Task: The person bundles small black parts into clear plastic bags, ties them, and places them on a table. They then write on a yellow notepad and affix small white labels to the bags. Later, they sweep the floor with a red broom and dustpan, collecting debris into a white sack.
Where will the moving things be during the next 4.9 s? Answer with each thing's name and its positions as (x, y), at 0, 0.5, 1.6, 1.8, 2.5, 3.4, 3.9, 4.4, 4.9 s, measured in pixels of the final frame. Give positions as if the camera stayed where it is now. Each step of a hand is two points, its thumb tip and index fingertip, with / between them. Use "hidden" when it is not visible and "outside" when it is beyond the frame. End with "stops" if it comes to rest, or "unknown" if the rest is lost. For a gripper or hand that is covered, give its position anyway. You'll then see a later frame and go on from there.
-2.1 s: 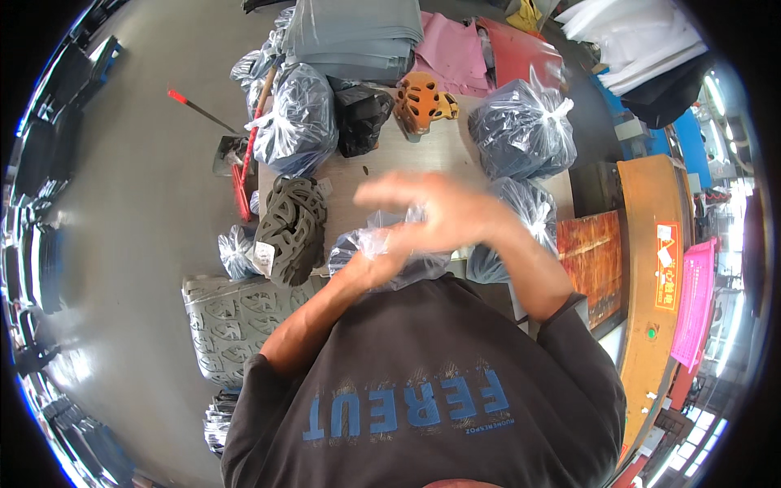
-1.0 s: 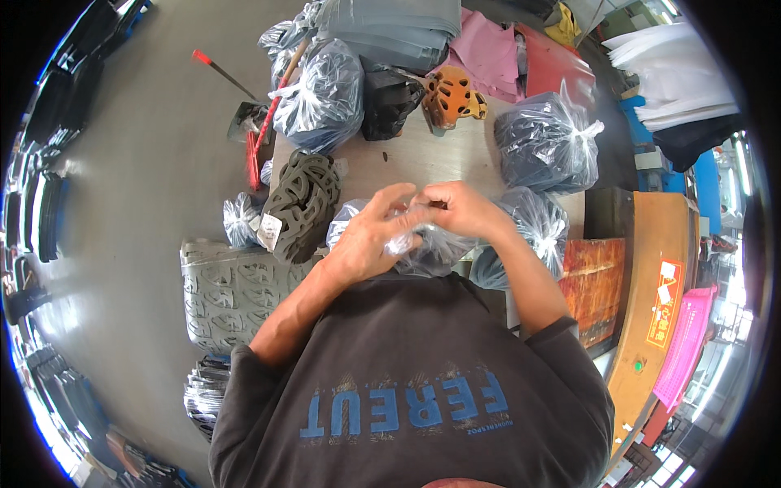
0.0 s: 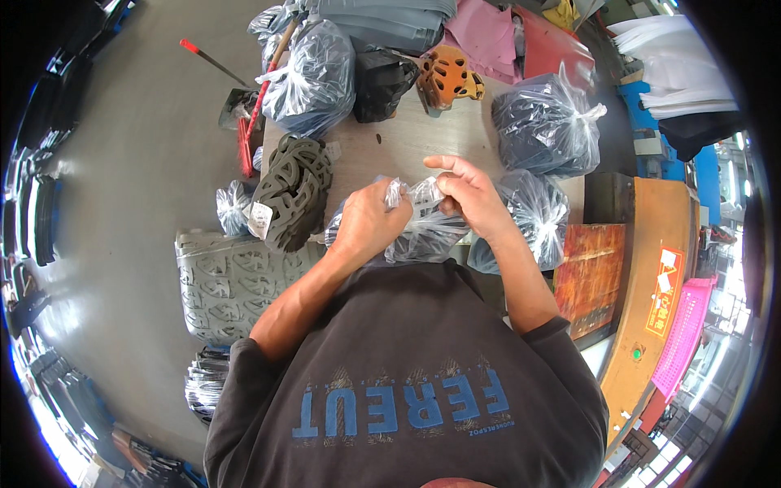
clear plastic bag of dark parts: (409, 224) (398, 224) (398, 225) (392, 225) (394, 225) (387, 229) (403, 226) stops
left hand: (404, 197)/(397, 199) (383, 219)/(378, 199) (382, 242)/(387, 213) (372, 282)/(375, 235) (371, 257)/(371, 257) (429, 202)/(425, 208) (401, 236)/(392, 232) (384, 242)/(370, 235) (380, 235)/(367, 235)
right hand: (437, 186)/(428, 166) (415, 188)/(411, 172) (432, 183)/(418, 174) (454, 166)/(440, 155) (469, 183)/(456, 163) (439, 218)/(427, 191) (463, 213)/(453, 204) (449, 222)/(452, 229) (442, 239)/(461, 238)

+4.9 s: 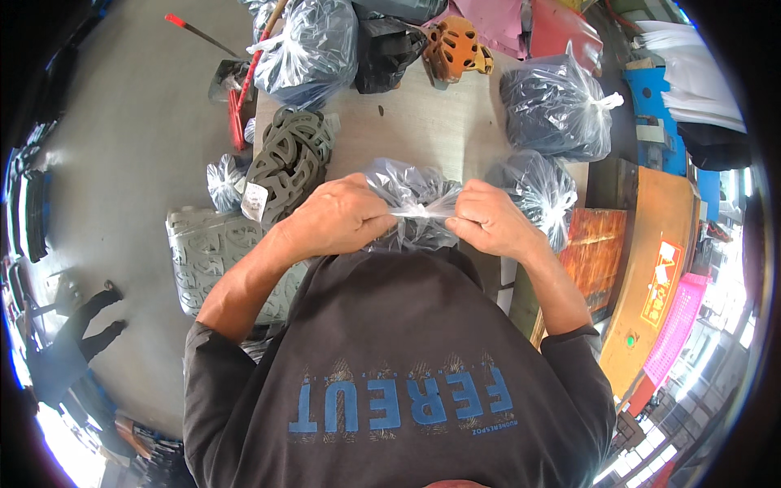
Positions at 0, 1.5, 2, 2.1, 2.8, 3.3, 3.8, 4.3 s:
clear plastic bag of dark parts: (411, 204) (370, 204) (378, 204) (378, 203) (378, 202) (380, 193) (426, 161) (411, 176)
clear plastic bag of dark parts: (306, 52) (306, 52) (305, 61) (312, 59) (364, 41) (426, 98) (426, 122) (454, 124)
left hand: (388, 220)/(372, 219) (448, 226)/(435, 223) (439, 221)/(437, 210) (438, 222)/(435, 212) (435, 222)/(435, 214) (437, 220)/(437, 210) (491, 148)/(484, 183) (428, 143)/(441, 115)
right hand: (452, 224)/(471, 223) (322, 71)/(313, 66) (291, 34)/(288, 23) (300, 42)/(300, 30) outside (486, 27)/(468, 37) (483, 126)/(467, 132) (454, 144)/(438, 139)

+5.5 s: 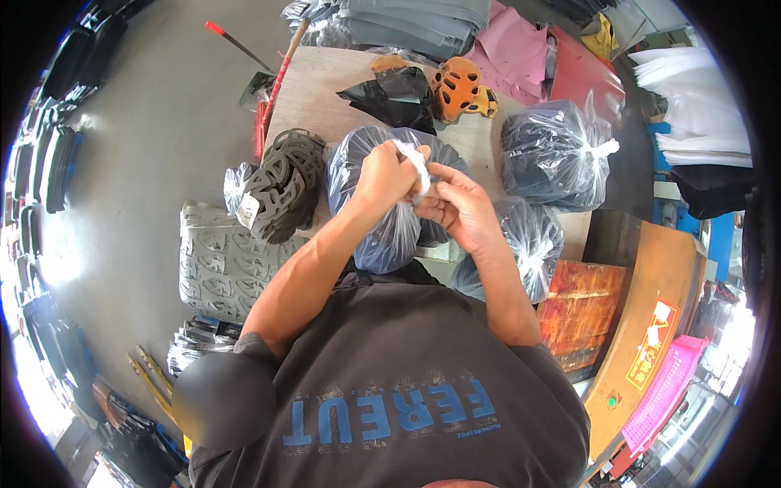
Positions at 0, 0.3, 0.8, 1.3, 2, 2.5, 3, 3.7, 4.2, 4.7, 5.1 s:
clear plastic bag of dark parts: (376, 213) (377, 218) (380, 218) (378, 216) (359, 185) (367, 183) (375, 182) (362, 217) (358, 209) (377, 216) (387, 223)
clear plastic bag of dark parts: (427, 165) (431, 165) (426, 150) (418, 151) (394, 152) (412, 149) (424, 151) (383, 152) (390, 158) (444, 180) (451, 187)
left hand: (422, 154)/(409, 168) (424, 151)/(410, 170) (417, 158)/(418, 167) (413, 183)/(396, 192) (368, 229)/(355, 234) (378, 237)/(367, 234) (381, 233)/(373, 227) (397, 193)/(404, 206) (389, 214)/(379, 205) (377, 222)/(373, 216) (377, 199)/(376, 191)
right hand: (434, 183)/(424, 168) (420, 183)/(414, 180) (434, 159)/(430, 158) (451, 153)/(440, 130) (406, 225)/(403, 213) (433, 214)/(445, 220) (456, 211)/(475, 215) (397, 197)/(397, 192) (392, 187)/(387, 183) (385, 202)/(380, 198) (408, 191)/(400, 186)

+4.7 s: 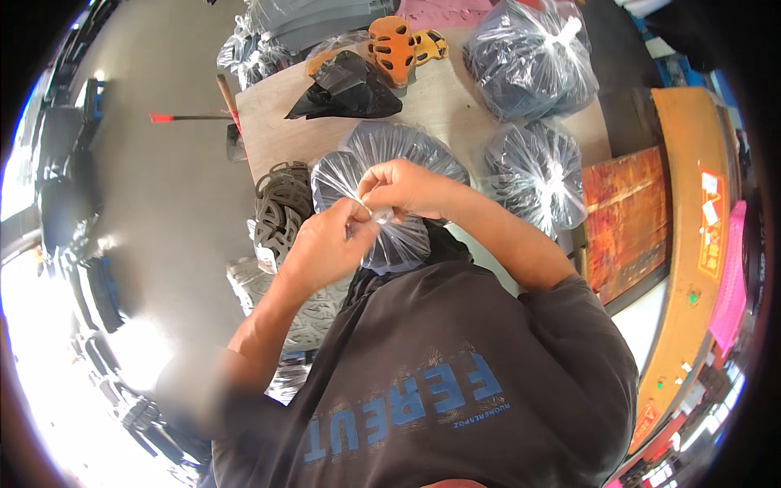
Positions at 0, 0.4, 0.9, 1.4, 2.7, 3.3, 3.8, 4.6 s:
clear plastic bag of dark parts: (366, 220) (371, 223) (381, 220) (402, 197) hidden hidden hidden (359, 197)
clear plastic bag of dark parts: (412, 152) (405, 156) (391, 181) (385, 167) (403, 175) hidden hidden (418, 147)
pink plastic basket: (730, 281) (730, 281) (730, 281) (730, 281) (730, 281) (743, 282) (747, 276) (734, 278)
yellow sheet of white labels: hidden hidden hidden hidden hidden (742, 304) (731, 268) (707, 256)
left hand: (367, 226)/(361, 221) (355, 205)/(351, 199) (362, 224)/(351, 256) (305, 160)/(293, 208) (534, 170)/(525, 127) (735, 293)/(746, 287) (727, 298)/(737, 295) (687, 291)/(687, 275)
right hand: (366, 203)/(363, 200) (381, 183)/(374, 179) (461, 181)/(454, 179) (466, 196)/(452, 194) (697, 329)/(700, 324) (729, 338)/(729, 334) (735, 293)/(739, 286) (669, 303)/(675, 285)

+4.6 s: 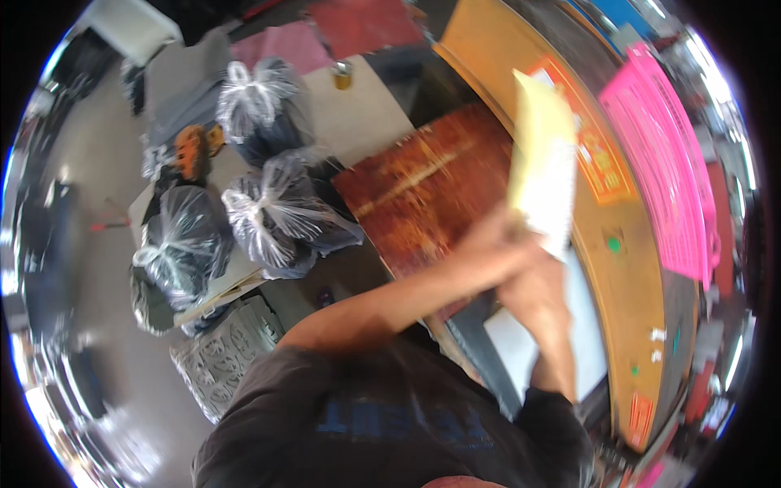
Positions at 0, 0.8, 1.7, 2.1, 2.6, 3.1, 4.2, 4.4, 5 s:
yellow sheet of white labels: (544, 165) (417, 234) (416, 237) (415, 237) (416, 236) (414, 237) (412, 245) (418, 245) (427, 239)
small white label: hidden hidden hidden hidden (407, 231) (409, 232) (318, 243) (302, 226) (303, 225)
left hand: (525, 235)/(530, 214) (392, 218)/(391, 200) (387, 228)/(391, 209) (388, 228)/(392, 209) (388, 227)/(393, 209) (388, 227)/(393, 209) (387, 213)/(392, 200) (394, 216)/(399, 202) (362, 220)/(367, 201)
right hand: (514, 269)/(521, 240) (418, 219)/(413, 205) (417, 224)/(404, 215) (419, 223)/(406, 218) (420, 221)/(407, 209) (418, 223)/(412, 216) (329, 227)/(314, 219) (307, 213)/(278, 208) (309, 203)/(298, 216)

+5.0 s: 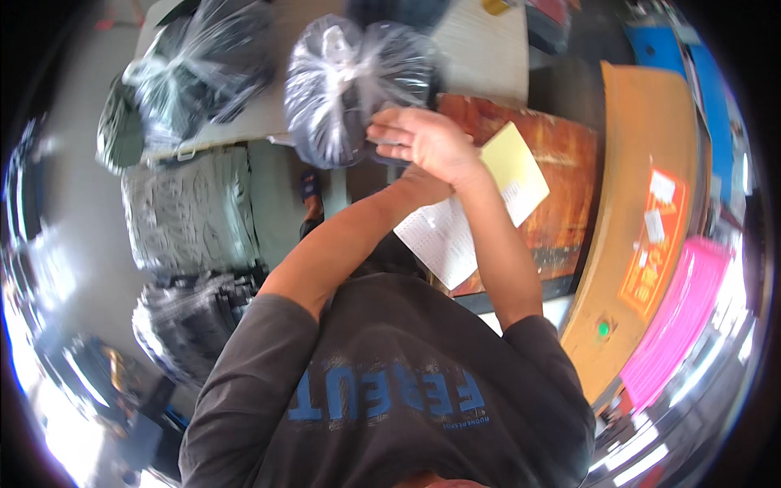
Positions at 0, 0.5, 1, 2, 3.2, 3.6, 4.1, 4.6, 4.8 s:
yellow sheet of white labels: (473, 207) (478, 203) (471, 204) (470, 201) (476, 208) (481, 210) (448, 240) (468, 202) (466, 201)
small white label: hidden (513, 197) (513, 197) (510, 193) (495, 48) outside stops
left hand: (423, 145)/(442, 131) (470, 176)/(485, 162) (485, 175)/(500, 155) (486, 174)/(501, 154) (494, 188)/(507, 164) (495, 191)/(508, 166) (500, 175)/(508, 161) (482, 180)/(496, 162) (492, 181)/(509, 168)
right hand: (412, 107)/(384, 111) (526, 180)/(529, 165) (509, 191)/(505, 176) (515, 185)/(512, 173) (517, 48)/(516, 23) outside outside (536, 164)/(533, 156) (525, 204)/(526, 193)

